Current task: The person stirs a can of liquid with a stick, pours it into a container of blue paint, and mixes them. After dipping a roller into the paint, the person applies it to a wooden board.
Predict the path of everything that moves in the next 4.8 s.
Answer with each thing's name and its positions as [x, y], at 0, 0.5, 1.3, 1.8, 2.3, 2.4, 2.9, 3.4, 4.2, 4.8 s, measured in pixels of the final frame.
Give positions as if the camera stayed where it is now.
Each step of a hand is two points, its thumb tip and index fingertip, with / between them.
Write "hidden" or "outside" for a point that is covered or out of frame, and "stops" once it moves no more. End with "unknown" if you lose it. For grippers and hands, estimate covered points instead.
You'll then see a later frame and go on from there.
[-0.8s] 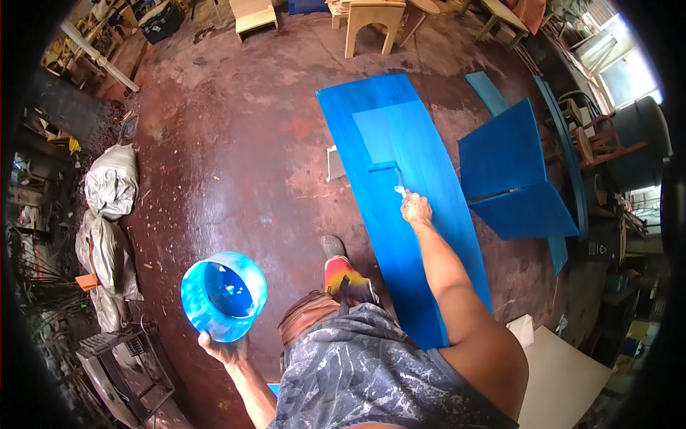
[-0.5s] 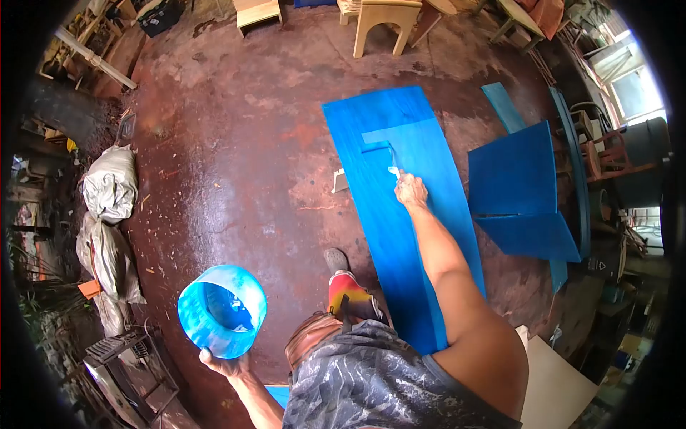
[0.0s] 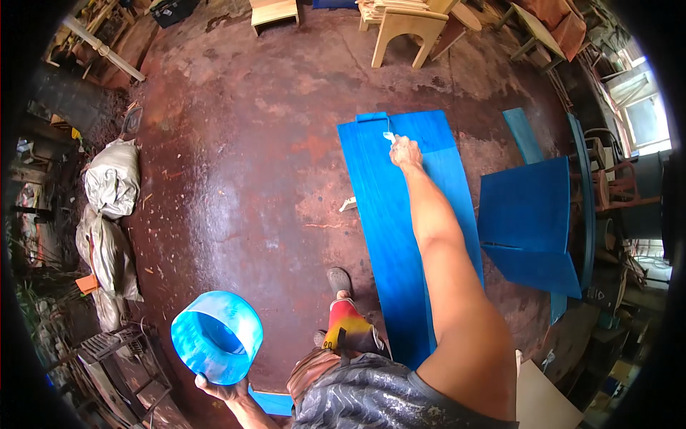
round plastic container of blue paint: [217, 337] [222, 346] [258, 402] outside outside outside outside outside [264, 404] [239, 334]
small blue paint roller: [386, 129] [400, 181] [424, 337] [422, 398] [426, 427] [433, 427] [439, 418] [446, 394] [446, 307] [425, 193]
left hand: [199, 376]/[199, 335] [203, 383]/[204, 343] [235, 425]/[238, 392] outside outside outside outside outside [243, 427]/[245, 395] [213, 370]/[218, 329]
right hand: [396, 147]/[396, 144] [411, 203]/[412, 196] [430, 357]/[430, 349] [424, 414]/[428, 407] outside outside outside/[442, 428] [449, 408]/[451, 400] [452, 326]/[455, 320] [435, 216]/[436, 213]

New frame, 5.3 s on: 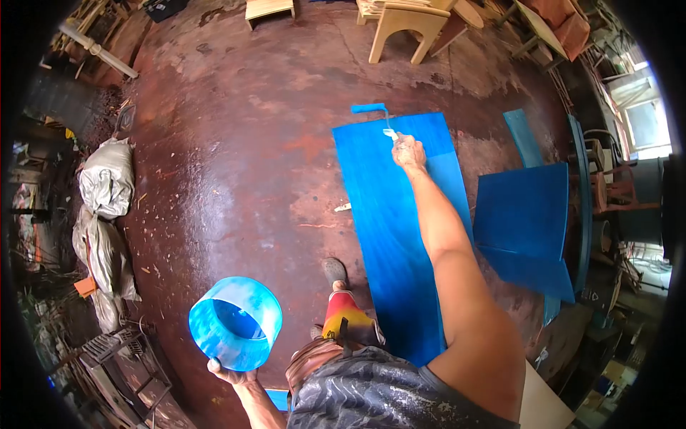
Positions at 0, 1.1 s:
small blue paint roller: [384, 122] [391, 314]
right hand: [396, 144]/[396, 138] [398, 337]/[399, 329]

